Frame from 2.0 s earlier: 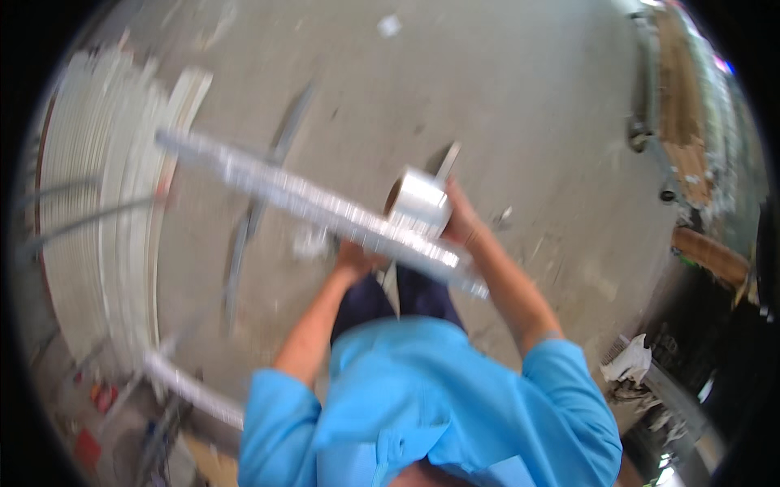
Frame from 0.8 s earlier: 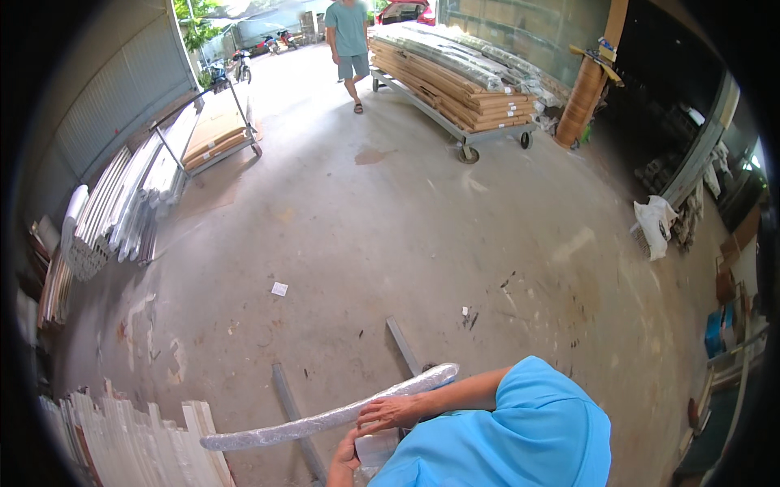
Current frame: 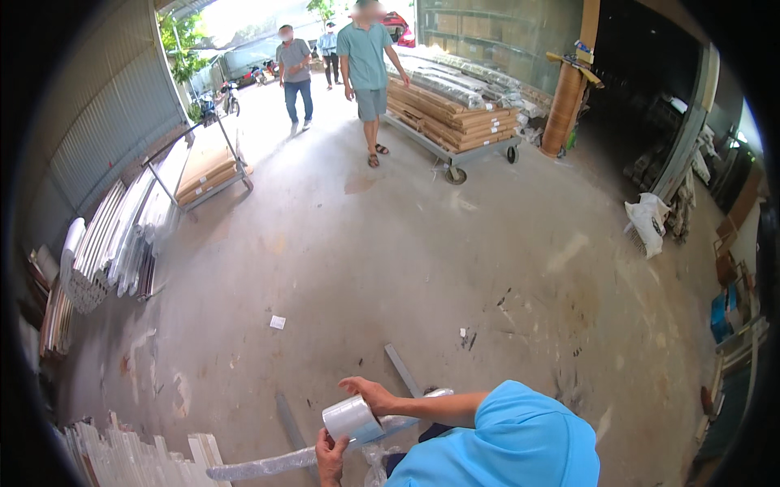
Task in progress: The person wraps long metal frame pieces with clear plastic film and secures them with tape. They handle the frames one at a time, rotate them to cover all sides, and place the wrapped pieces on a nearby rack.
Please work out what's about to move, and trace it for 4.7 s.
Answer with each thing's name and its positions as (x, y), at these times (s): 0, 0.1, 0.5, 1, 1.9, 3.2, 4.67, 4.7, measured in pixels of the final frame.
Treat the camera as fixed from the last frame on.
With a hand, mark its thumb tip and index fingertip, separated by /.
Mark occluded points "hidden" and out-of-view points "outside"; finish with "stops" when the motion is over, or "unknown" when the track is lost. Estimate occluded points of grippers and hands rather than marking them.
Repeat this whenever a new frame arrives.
roll of clear stretch film: (352, 421) (348, 420) (355, 415) (375, 428) (371, 468) (347, 400) (412, 356) (410, 353)
left hand: (345, 437)/(336, 426) (339, 425)/(333, 416) (364, 456)/(350, 452) (379, 447)/(369, 439) (345, 455)/(358, 454) (374, 420)/(363, 417) (408, 425)/(393, 415) (408, 426)/(393, 414)
right hand: (352, 408)/(341, 391) (355, 406)/(339, 393) (361, 410)/(354, 404) (392, 434)/(389, 433) (388, 459)/(363, 455) (369, 393)/(349, 411) (406, 350)/(392, 351) (406, 344)/(391, 343)

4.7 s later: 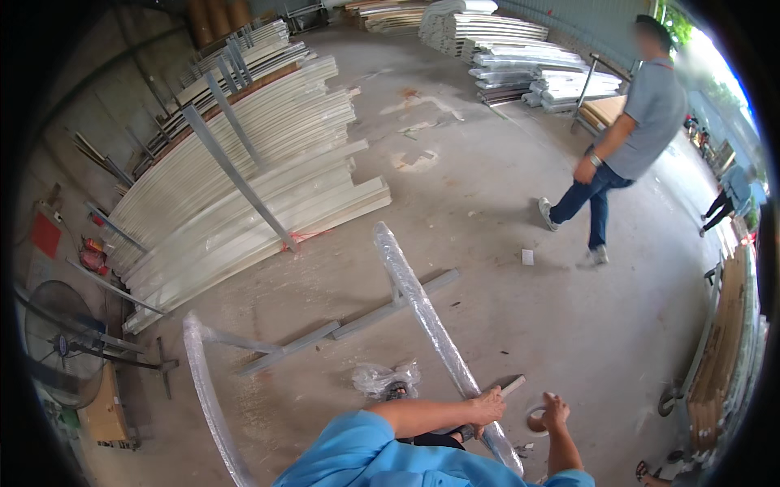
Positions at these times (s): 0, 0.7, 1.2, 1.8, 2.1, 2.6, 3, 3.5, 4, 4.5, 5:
roll of clear stretch film: (537, 418) outside outside outside (619, 468) (635, 351) (592, 228) (547, 152) (462, 71) (431, 44) (430, 23)
left hand: (476, 435)/(488, 420) (480, 411)/(483, 384) (496, 405)/(483, 403) (526, 346)/(519, 315) (604, 160)/(586, 130) (554, 285)/(548, 273) (494, 348)/(491, 355) (441, 133)/(437, 135) (444, 67)/(457, 78) (420, 39)/(426, 45) (423, 24)/(425, 30)
right hand: (547, 413)/(547, 398) outside outside outside (622, 452)/(623, 448) (640, 352)/(638, 352) (600, 228)/(596, 222) (552, 151)/(550, 151) (471, 69)/(461, 62) (442, 40)/(446, 38) (413, 19)/(410, 19)

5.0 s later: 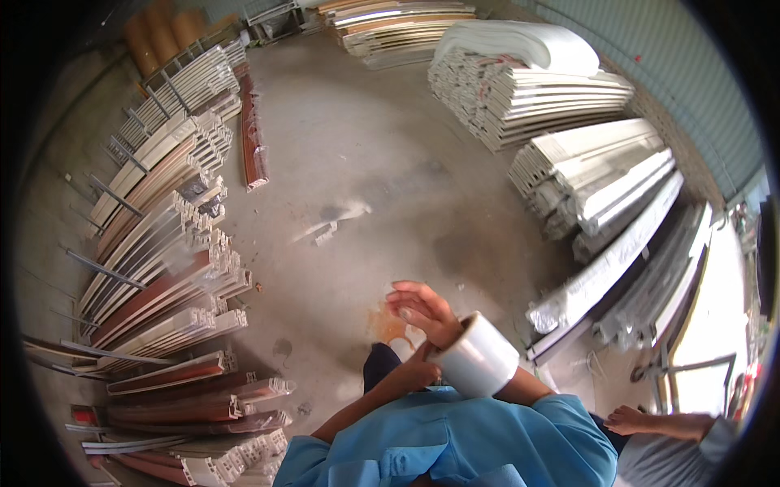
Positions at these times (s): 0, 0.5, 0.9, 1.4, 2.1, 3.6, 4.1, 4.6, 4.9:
roll of clear stretch film: (475, 356) (505, 249) (499, 166) (443, 64) outside outside (522, 5) (529, 9) (538, 19)
left hand: (444, 372)/(451, 324) (368, 186)/(367, 182) (340, 181)/(338, 184) (328, 107)/(327, 108) (369, 76)/(368, 78) (432, 27)/(425, 30) (506, 14)/(508, 20) (524, 8)/(529, 12) (531, 15)/(535, 20)
right hand: (404, 318)/(394, 292) (476, 246)/(480, 242) (472, 165)/(475, 164) (427, 65)/(433, 63) outside outside (524, 8)/(526, 11) (519, 12)/(518, 13) (527, 23)/(527, 24)

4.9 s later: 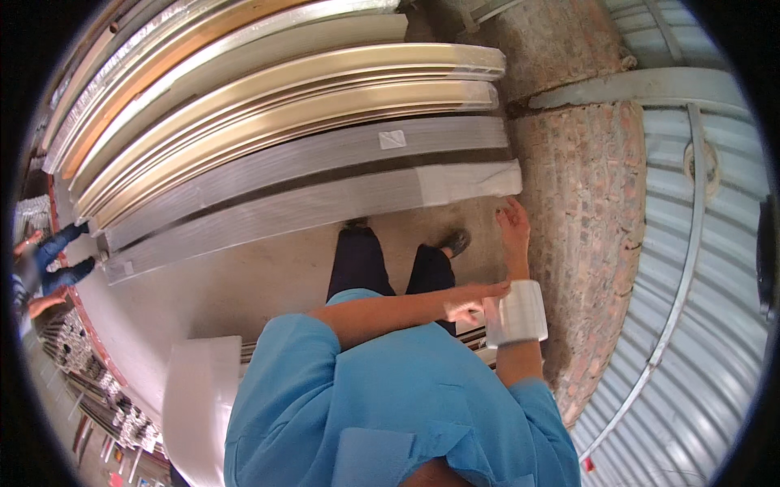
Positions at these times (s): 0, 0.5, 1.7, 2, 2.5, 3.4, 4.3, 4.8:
roll of clear stretch film: (516, 313) (505, 218) (431, 179) (431, 179) (431, 179) (431, 179) (431, 179) (421, 179)
long grey foam-wrapped panel with label: (305, 153) (305, 153) (372, 159) (366, 157) (361, 164) (492, 182) hidden hidden
left hand: (505, 288)/(504, 295) (493, 210)/(481, 223) (480, 210)/(476, 211) (482, 205)/(477, 205) (487, 200)/(479, 201) (487, 204)/(474, 185) (394, 208)/(384, 201) (447, 197)/(432, 198)
right hand: (499, 210)/(505, 198) (482, 210)/(475, 210) (500, 126)/(496, 133) (498, 125)/(498, 132) (507, 132)/(502, 139) (495, 162)/(483, 160) (476, 204)/(470, 198) (562, 249)/(560, 246)

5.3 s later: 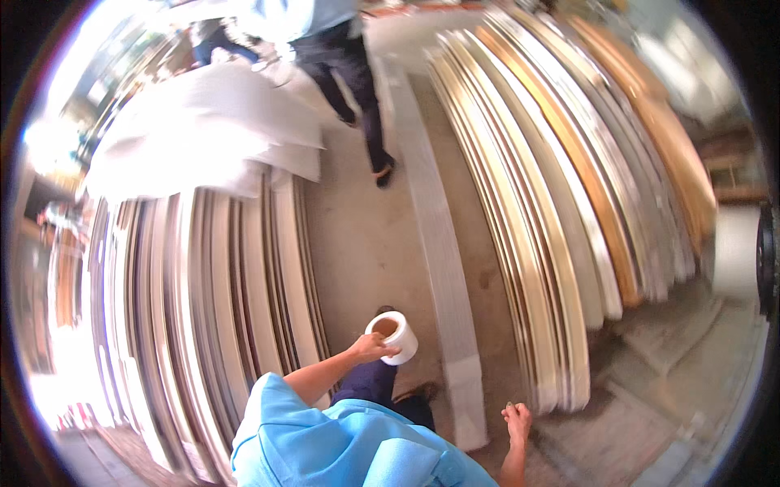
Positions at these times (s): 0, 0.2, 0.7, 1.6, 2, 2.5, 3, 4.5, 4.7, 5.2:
roll of clear stretch film: (391, 337) (355, 298) (359, 138) (319, 19) (302, 9) (263, 29) (223, 44) (140, 98) (135, 101) (127, 102)
left hand: (399, 350)/(387, 354) (360, 309)/(357, 318) (322, 134)/(335, 153) (306, 19)/(313, 29) (293, 6)/(295, 8) (253, 30)/(248, 32) (214, 46)/(213, 47) (136, 102)/(136, 102) (131, 104)/(130, 104) (124, 107)/(125, 107)
right hand: (509, 406)/(507, 411) (505, 317)/(505, 318) (369, 141)/(358, 157) (324, 11)/(319, 9) (307, 8)/(307, 8) (268, 29)/(266, 31) (228, 44)/(226, 46) (143, 96)/(141, 98) (138, 100)/(137, 101) (129, 100)/(127, 100)

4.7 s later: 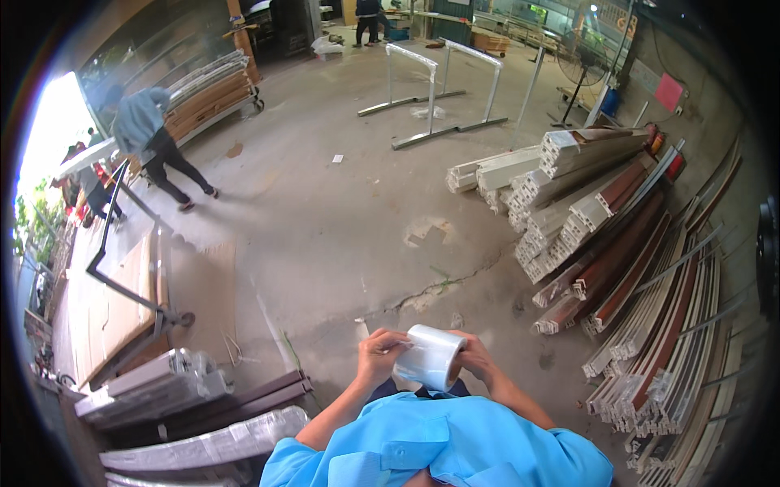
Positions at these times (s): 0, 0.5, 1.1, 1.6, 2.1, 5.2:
roll of clear stretch film: (430, 357) (440, 185) (408, 108) (409, 84) (406, 66) hidden
left hand: (405, 347)/(408, 341) (415, 185)/(416, 190) (394, 112)/(392, 114) (398, 89)/(401, 92) (397, 69)/(399, 70) (429, 62)/(428, 61)
right hand: (443, 356)/(438, 338) (453, 182)/(447, 169) (417, 103)/(414, 95) (416, 81)/(413, 74) (414, 65)/(414, 61) unknown

